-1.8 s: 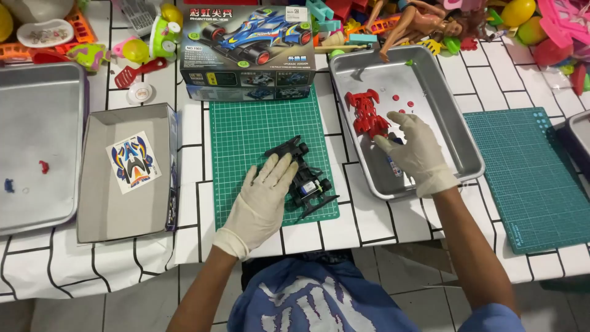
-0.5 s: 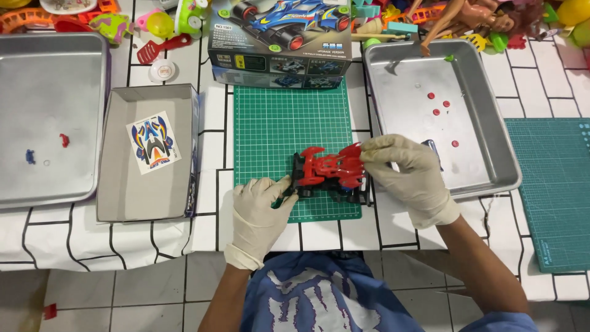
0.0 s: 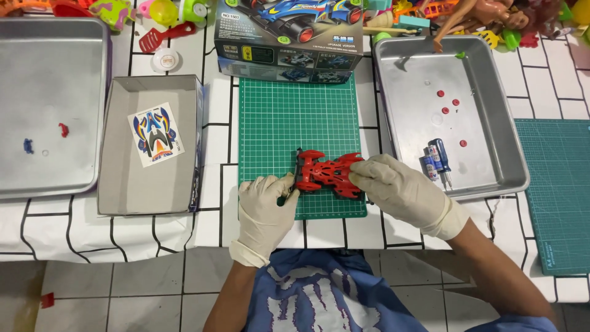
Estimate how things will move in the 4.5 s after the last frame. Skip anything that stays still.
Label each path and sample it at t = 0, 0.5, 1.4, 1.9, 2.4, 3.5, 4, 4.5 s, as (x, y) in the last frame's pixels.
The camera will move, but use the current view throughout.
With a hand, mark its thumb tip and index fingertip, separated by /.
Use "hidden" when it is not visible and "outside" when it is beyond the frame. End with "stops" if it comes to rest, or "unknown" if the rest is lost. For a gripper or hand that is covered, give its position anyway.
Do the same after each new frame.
red toy car body shell: (329, 174) (330, 174) (324, 172) (334, 173) (339, 172) (322, 210) (312, 225) (294, 205)
black toy car chassis: (324, 182) (325, 182) (322, 179) (334, 182) (345, 177) (321, 194) (304, 201) (303, 191)
left hand: (295, 192)/(293, 189) (296, 193)/(294, 188) (297, 195)/(292, 193) (317, 199)/(305, 161) (325, 192)/(332, 158) (333, 215)/(311, 181) (305, 212)/(298, 187) (244, 207)/(238, 174)
right hand: (364, 180)/(356, 178) (365, 180)/(354, 178) (345, 191)/(332, 172) (384, 186)/(386, 171) (349, 178)/(372, 164) (310, 214)/(338, 182) (309, 221)/(322, 197) (306, 220)/(324, 203)

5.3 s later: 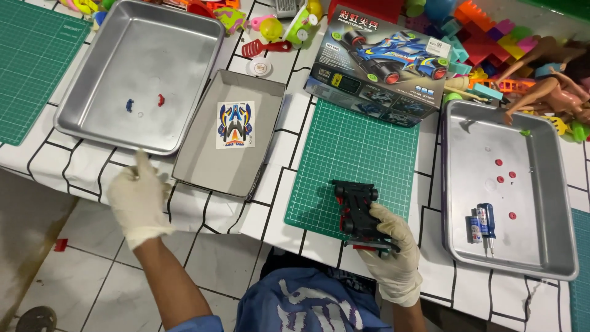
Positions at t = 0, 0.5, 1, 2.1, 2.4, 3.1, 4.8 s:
red toy car body shell: (348, 224) (345, 222) (380, 219) (255, 206) (277, 199) (300, 192) hidden
black toy car chassis: (360, 214) (359, 212) (388, 205) (255, 193) (270, 188) (294, 180) hidden
metal tray with small red and blue parts: (140, 77) (121, 70) (174, 78) stops
left hand: (141, 154)/(163, 179) (117, 150)/(124, 159) (125, 140)/(112, 168) (313, 166)/(310, 158) (337, 157)/(335, 148) (341, 174)/(338, 164) unknown
right hand: (353, 240)/(380, 227) (351, 239)/(379, 225) (379, 228)/(417, 217) (495, 274)/(528, 256) outside outside outside

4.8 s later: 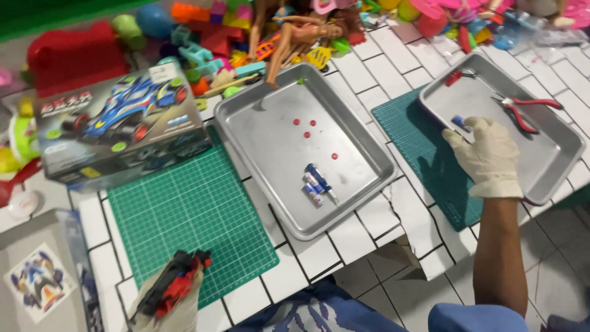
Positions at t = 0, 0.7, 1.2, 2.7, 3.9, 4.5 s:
red toy car body shell: hidden (193, 306) (196, 278) (184, 285) (36, 302) (24, 311)
black toy car chassis: hidden (188, 288) (196, 263) (177, 281) (52, 312) (42, 312)
right hand: (444, 133)/(462, 123) (236, 274)/(218, 247) (216, 279)/(221, 238) (253, 274)/(246, 244) (246, 283)/(242, 269) (247, 282)/(242, 269)

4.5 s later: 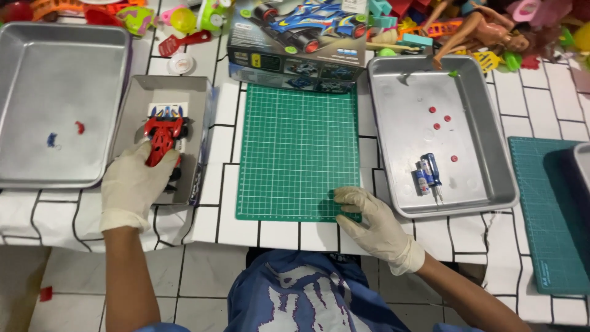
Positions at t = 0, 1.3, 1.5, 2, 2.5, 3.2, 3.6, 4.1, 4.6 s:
red toy car body shell: (162, 138) (308, 145) (299, 151) (299, 162) (304, 176) (302, 175) (309, 182) stops
black toy car chassis: (172, 148) (302, 159) (297, 162) (303, 171) (313, 183) (312, 182) (319, 184) stops
small red roller ring: (447, 118) (447, 118) (447, 118) (447, 118) (445, 116) (346, 172) (347, 164) (347, 154) (347, 147)
left hand: (178, 152)/(158, 151) (301, 157)/(293, 150) (306, 181)/(296, 171) (310, 235)/(319, 208) (310, 207)/(320, 161) (312, 201)/(314, 163) (319, 210)/(318, 166) (322, 209)/(321, 166) (323, 208)/(320, 165)
right hand: (335, 218)/(338, 204) (325, 209)/(327, 187) (325, 207)/(327, 182) (464, 127)/(461, 117) (448, 114)/(447, 107) (343, 177)/(343, 164) (344, 169)/(344, 160) (341, 170)/(343, 162) (344, 176)/(351, 161)

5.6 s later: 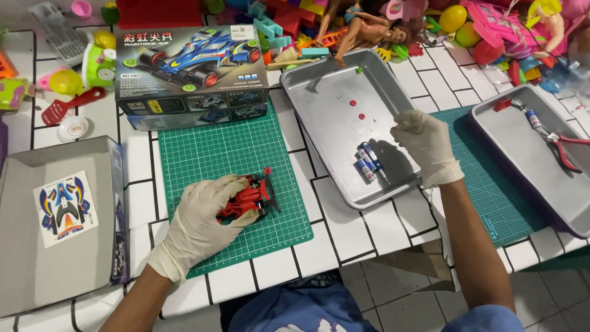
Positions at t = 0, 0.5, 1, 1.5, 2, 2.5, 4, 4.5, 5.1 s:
red toy car body shell: (244, 200) (248, 199) (252, 196) (252, 198) (231, 201) (243, 204) (236, 196) stops
black toy car chassis: (255, 200) (260, 199) (260, 198) (262, 198) (242, 205) (256, 204) (229, 198) (225, 199) (220, 198)
small red roller ring: (395, 135) (289, 207) stops
small red roller ring: (361, 116) (361, 116) (361, 116) (361, 116) (361, 116) (358, 105) (199, 186) stops
left hand: (260, 213)/(246, 183) (266, 215)/(254, 179) (265, 215)/(255, 177) (266, 216)/(256, 176) (245, 216)/(226, 173) (247, 229)/(241, 180) (293, 239)/(254, 193) (291, 240)/(255, 194) (286, 240)/(254, 193)
right hand: (392, 135)/(394, 123) (293, 209)/(290, 199) (287, 211)/(284, 203) (292, 216)/(291, 204) (371, 113)/(370, 106) (361, 108)/(357, 101) (201, 183)/(191, 183) (201, 184)/(193, 184) (202, 170)/(196, 181)

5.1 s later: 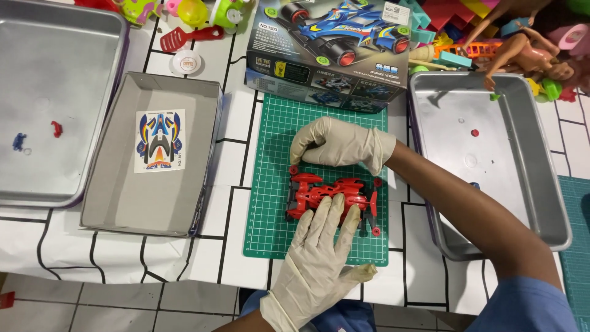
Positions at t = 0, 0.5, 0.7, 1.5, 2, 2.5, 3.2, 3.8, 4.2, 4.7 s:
black toy car chassis: (332, 204) (347, 213) (343, 212) stops
small red roller ring: (475, 133) (475, 133) (474, 134) (360, 170) (280, 225) stops
left hand: (378, 271)/(355, 205) (381, 277)/(356, 213) (377, 274)/(352, 217) (294, 240)/(277, 209) (290, 239)/(270, 207) (291, 237)/(271, 207) (284, 232)/(272, 221) (284, 234)/(272, 218) stops
right hand: (302, 156)/(292, 165) (477, 116)/(466, 113) (482, 136)/(474, 129) (365, 179)/(361, 177) (280, 230)/(268, 223) (279, 228)/(272, 221) (282, 227)/(266, 222) (279, 228)/(264, 221) (280, 227)/(264, 218) (283, 224)/(264, 216)

